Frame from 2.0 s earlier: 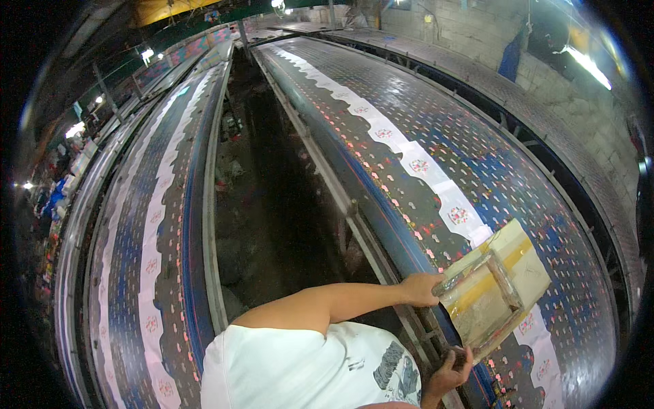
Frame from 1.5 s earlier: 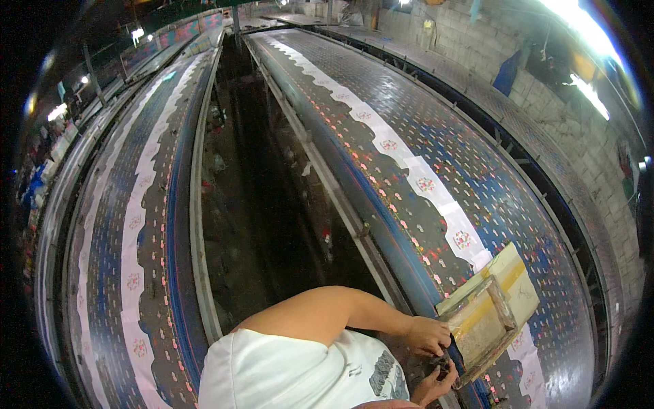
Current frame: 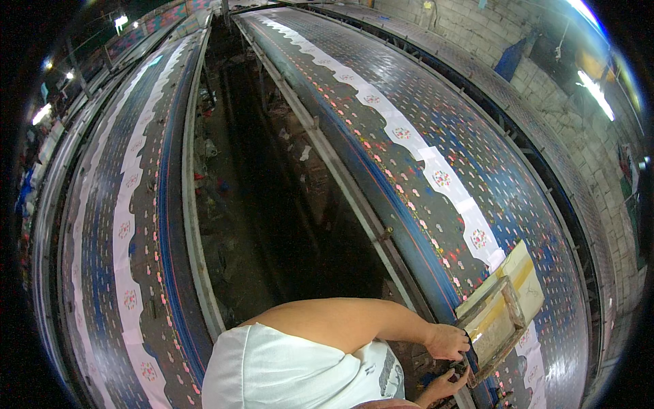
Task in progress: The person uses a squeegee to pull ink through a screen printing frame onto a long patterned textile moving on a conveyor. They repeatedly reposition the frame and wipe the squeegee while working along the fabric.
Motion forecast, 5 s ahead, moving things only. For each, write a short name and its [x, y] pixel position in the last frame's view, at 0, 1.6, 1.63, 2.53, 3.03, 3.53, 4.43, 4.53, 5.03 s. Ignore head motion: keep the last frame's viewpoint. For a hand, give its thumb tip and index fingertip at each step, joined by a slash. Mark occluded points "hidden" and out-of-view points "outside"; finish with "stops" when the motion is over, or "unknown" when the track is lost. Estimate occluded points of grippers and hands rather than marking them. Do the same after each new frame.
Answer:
small metal rail clamp: [457, 370] [448, 379] [447, 381] [448, 372] [446, 371] [443, 370] hidden hidden hidden
left hand: [450, 360]/[453, 355] [450, 370]/[460, 367] [450, 369]/[460, 367] [449, 362]/[462, 362] [454, 369]/[459, 366] [445, 359]/[457, 362] [436, 357]/[459, 354] stops
right hand: [454, 371]/[469, 366] [444, 375]/[449, 375] [444, 374]/[449, 374] [453, 368]/[447, 369] [449, 371]/[444, 372] [446, 366]/[435, 368] [488, 395]/[503, 390] [491, 390]/[504, 384] [488, 392]/[497, 385]

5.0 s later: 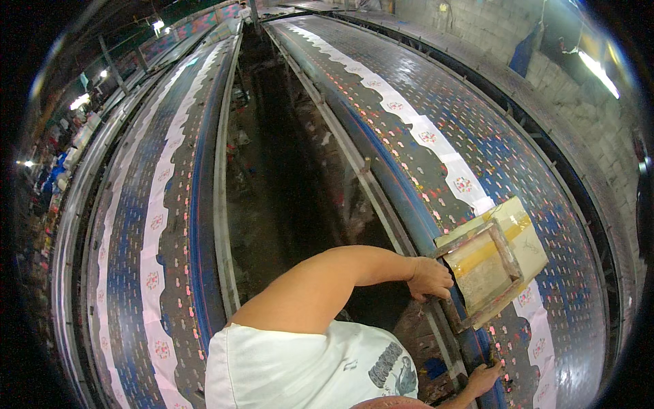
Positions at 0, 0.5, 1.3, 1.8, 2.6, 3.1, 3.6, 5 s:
yellow-handled wrench: [496, 363] [495, 362] [494, 362] [497, 366] [426, 313] [408, 302] [408, 299] [413, 309]
right hand: [488, 367]/[498, 361] [488, 368]/[499, 362] [488, 369]/[501, 362] [498, 367]/[506, 365] [427, 335]/[441, 331] [404, 322]/[419, 319] [407, 320]/[420, 315] [406, 312]/[413, 317]

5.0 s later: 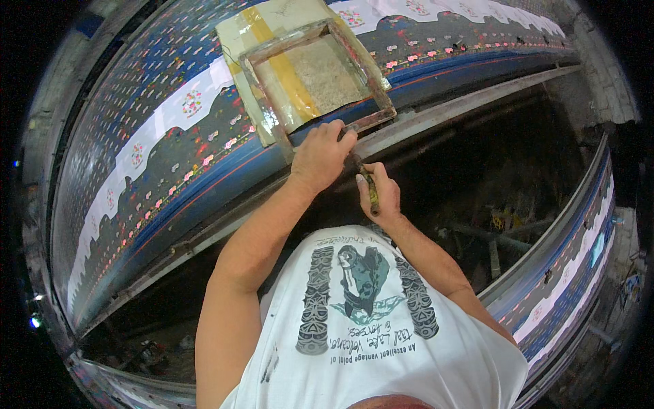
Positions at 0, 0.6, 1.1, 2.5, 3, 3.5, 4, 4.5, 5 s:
yellow-handled wrench: [369, 186] [382, 199] [367, 172] [369, 177] [373, 185] [377, 190] [386, 173] hidden hidden
left hand: [343, 148]/[349, 136] [339, 151]/[345, 124] [287, 129]/[275, 131] [338, 149]/[357, 128] [342, 145]/[352, 134] [347, 151]/[353, 142] [357, 143]/[359, 135] [357, 135]/[354, 124] [350, 136]/[329, 126]
right hand: [359, 177]/[365, 167] [375, 194]/[380, 177] [351, 165]/[353, 176] [368, 173]/[369, 159] [365, 171]/[370, 164] [363, 176]/[366, 181] [368, 167]/[369, 161] [351, 174]/[354, 166] [371, 166]/[371, 159]

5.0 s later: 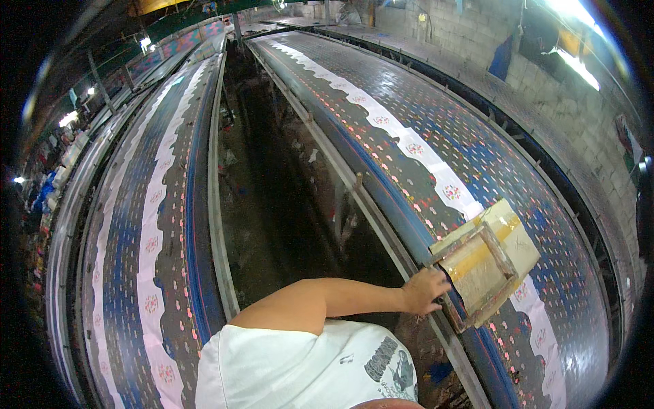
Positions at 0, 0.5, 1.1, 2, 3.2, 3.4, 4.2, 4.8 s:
wooden screen printing frame: [474, 276] [473, 276] [473, 276] [476, 270] [467, 278] [475, 271] [533, 288] [557, 301]
cardboard sheet with yellow tape: [488, 260] [488, 260] [488, 260] [488, 260] [486, 262] [493, 262] [543, 283] [562, 294]
yellow-handled wrench: hidden hidden hidden hidden [384, 397] [400, 408] outside outside
left hand: [438, 307]/[445, 290] [439, 304]/[435, 288] [437, 299]/[439, 285] [448, 264]/[441, 263] [435, 261]/[434, 248] [440, 250]/[440, 244] [495, 287]/[499, 274] [524, 301]/[528, 287]
right hand: [402, 338]/[407, 338] [404, 352]/[409, 351] [402, 356]/[408, 353] [405, 352]/[411, 349] [375, 400]/[380, 396] [395, 408]/[402, 408] outside/[525, 407] [501, 386]/[505, 381]

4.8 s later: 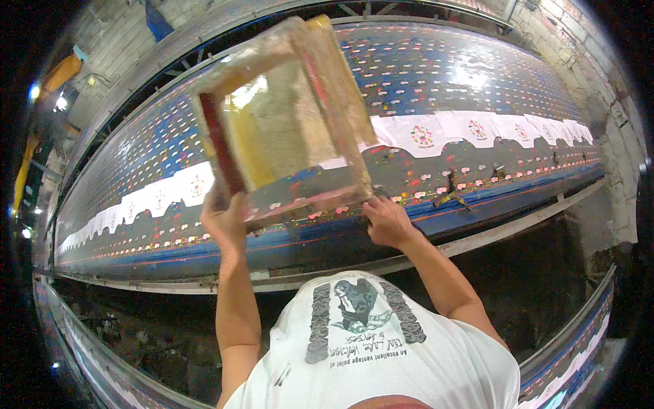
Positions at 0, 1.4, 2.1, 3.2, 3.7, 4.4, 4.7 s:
wooden screen printing frame: [281, 128] [361, 193] stops
cardboard sheet with yellow tape: [291, 107] [350, 162] stops
small metal rail clamp: [379, 194] [415, 240] [276, 285] [186, 408] [192, 401] hidden hidden
left hand: [238, 192]/[226, 180] [332, 233]/[316, 210] [361, 227]/[352, 212] [80, 372]/[71, 363] [117, 312]/[119, 314] [164, 285]/[160, 281] [156, 242]/[155, 235]
right hand: [373, 222]/[369, 215] [416, 244]/[418, 226] [296, 280]/[285, 270] [200, 395]/[189, 396] [208, 391]/[185, 388] [227, 385]/[193, 361] [223, 363]/[192, 329]

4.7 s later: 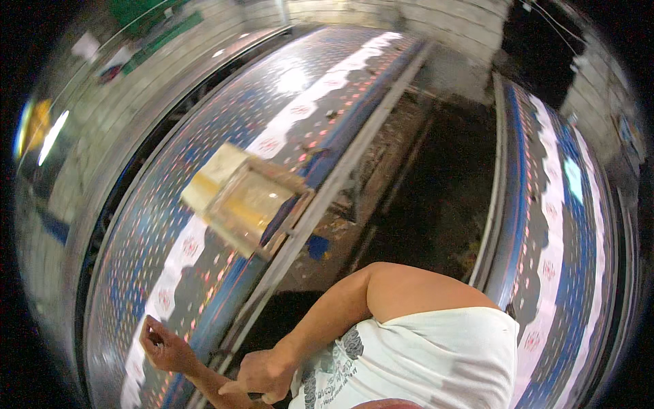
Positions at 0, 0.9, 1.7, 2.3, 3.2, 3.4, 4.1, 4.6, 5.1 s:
left hand: [148, 320]/[147, 321] [167, 193]/[163, 197] [136, 250]/[137, 254] [127, 332]/[129, 337] [280, 244]/[264, 223] [295, 243]/[281, 213] [297, 236]/[296, 224] [296, 237]/[296, 225] [301, 236]/[299, 230]
right hand: [272, 397]/[225, 386] [252, 318]/[222, 290] [250, 365]/[221, 348] [273, 404]/[231, 402] [309, 227]/[296, 219] [308, 230]/[294, 222] [310, 242]/[311, 233] [310, 236]/[317, 235] [307, 230]/[318, 230]

